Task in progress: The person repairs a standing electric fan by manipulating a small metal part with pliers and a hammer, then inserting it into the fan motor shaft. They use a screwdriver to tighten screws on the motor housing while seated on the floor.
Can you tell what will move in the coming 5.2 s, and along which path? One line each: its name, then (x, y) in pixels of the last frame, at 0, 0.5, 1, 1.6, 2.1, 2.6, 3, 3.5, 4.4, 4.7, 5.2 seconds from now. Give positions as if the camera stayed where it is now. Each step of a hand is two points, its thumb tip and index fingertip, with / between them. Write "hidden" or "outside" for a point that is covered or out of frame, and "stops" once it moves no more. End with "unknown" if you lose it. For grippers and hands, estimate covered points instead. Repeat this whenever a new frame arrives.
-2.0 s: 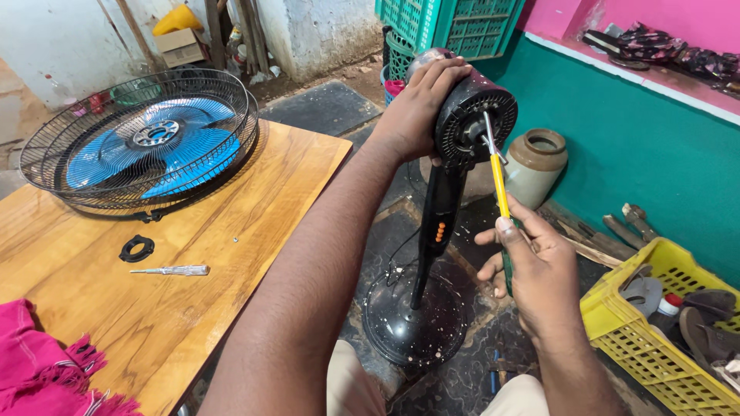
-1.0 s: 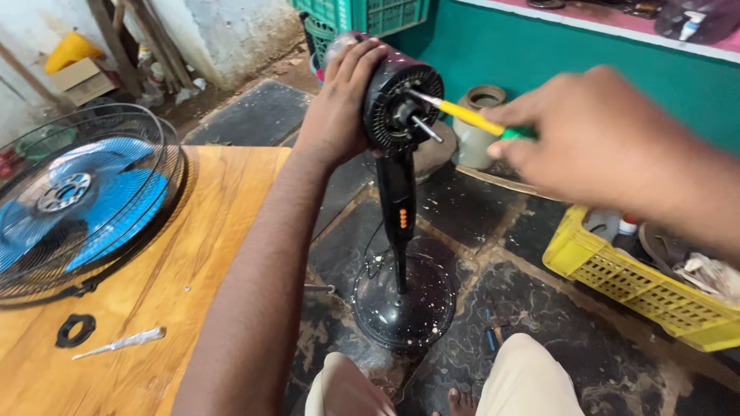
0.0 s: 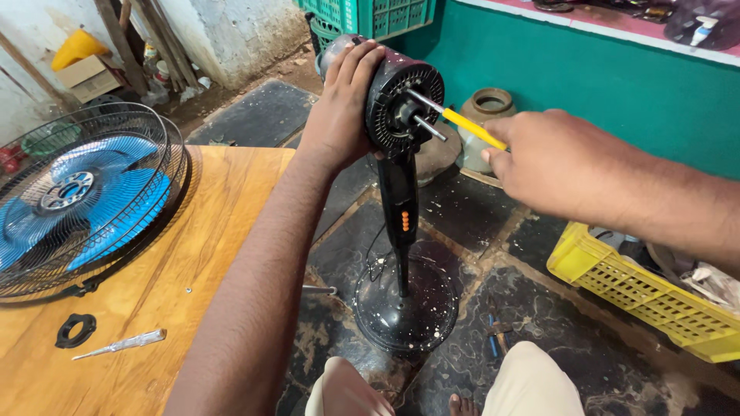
yellow and green screwdriver: (486, 136) (471, 115) (498, 118) (491, 123) (492, 119) (492, 125) (493, 130) (489, 127) (492, 121) (489, 125) (497, 124)
left hand: (384, 148)/(379, 46) (385, 146)/(383, 47) (384, 148)/(384, 46) (384, 145)/(382, 44) (384, 148)/(382, 43) (384, 148)/(383, 42) (384, 146)/(384, 43) (382, 144)/(383, 42) (386, 133)/(383, 43) (384, 141)/(383, 44) (385, 147)/(383, 44)
right hand: (484, 154)/(482, 137) (527, 167)/(505, 97) (536, 141)/(521, 109) (494, 154)/(537, 120) (511, 151)/(553, 139) (489, 165)/(551, 140) (498, 157)/(550, 154) (515, 160)/(549, 123) (506, 160)/(559, 136) (502, 153)/(528, 145) (500, 158)/(540, 137)

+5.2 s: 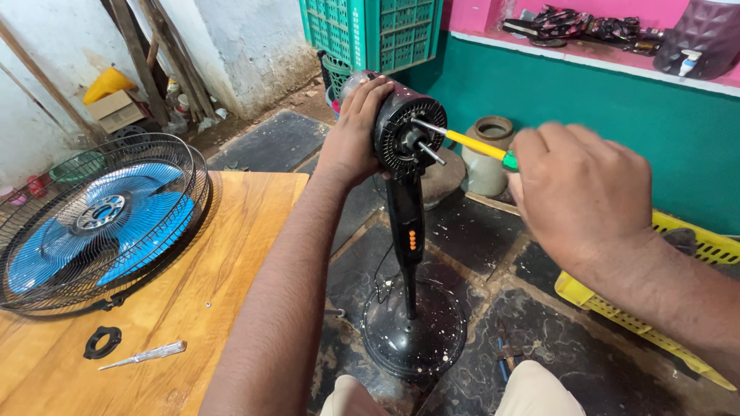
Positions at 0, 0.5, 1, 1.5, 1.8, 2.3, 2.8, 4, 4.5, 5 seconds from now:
yellow and green screwdriver: (490, 151) (486, 155) (485, 162) (488, 153) (490, 158) (494, 150) (497, 155) (499, 164) (500, 166) (487, 182)
right hand: (494, 181)/(529, 163) (491, 182)/(508, 144) (495, 191)/(538, 188) (509, 191)/(529, 153) (532, 192)/(542, 169) (535, 167)/(520, 140) (503, 179)/(528, 163) (506, 186)/(528, 172) (504, 185)/(525, 171) (492, 199)/(507, 193)

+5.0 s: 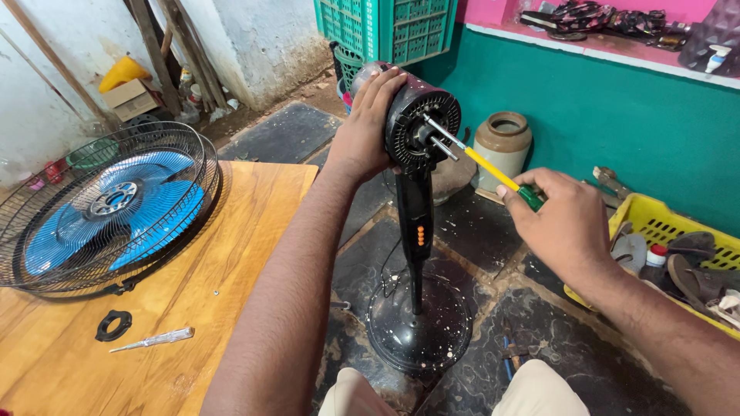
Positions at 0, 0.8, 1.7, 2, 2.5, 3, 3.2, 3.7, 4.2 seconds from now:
yellow and green screwdriver: (499, 176) (497, 210) (483, 285) (417, 306) (266, 327) (295, 302) (287, 299) (286, 308) (308, 306)
left hand: (404, 163)/(403, 73) (353, 266)/(367, 268) (171, 356)/(162, 350) (172, 346)/(165, 347) (155, 353)/(136, 347) (149, 351)/(122, 348) (156, 347)/(130, 343) (148, 338)/(131, 341) (146, 341)/(130, 352)
right hand: (503, 193)/(519, 188) (502, 230)/(515, 226) (481, 305)/(482, 326) (415, 325)/(425, 325) (287, 349)/(286, 330) (309, 323)/(313, 309) (301, 321)/(304, 306) (309, 325)/(304, 303) (332, 315)/(327, 298)

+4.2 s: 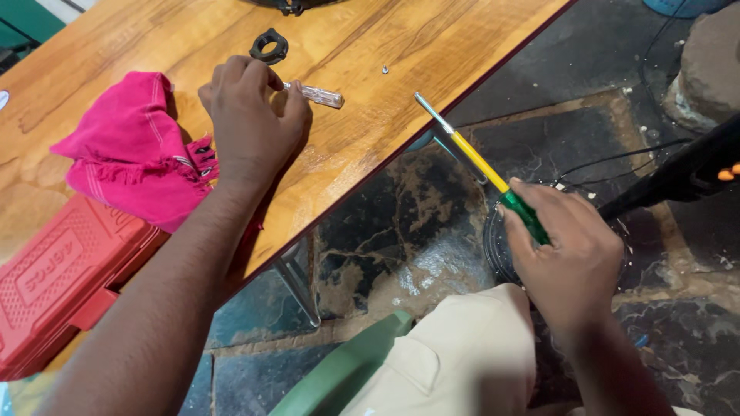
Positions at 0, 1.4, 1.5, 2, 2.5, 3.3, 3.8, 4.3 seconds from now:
yellow and green screwdriver: (488, 171) outside outside outside outside outside outside outside
left hand: (296, 89)/(277, 89) (296, 90)/(288, 85) (312, 93)/(310, 85) outside outside unknown
right hand: (510, 204)/(524, 178) outside outside outside outside outside outside outside

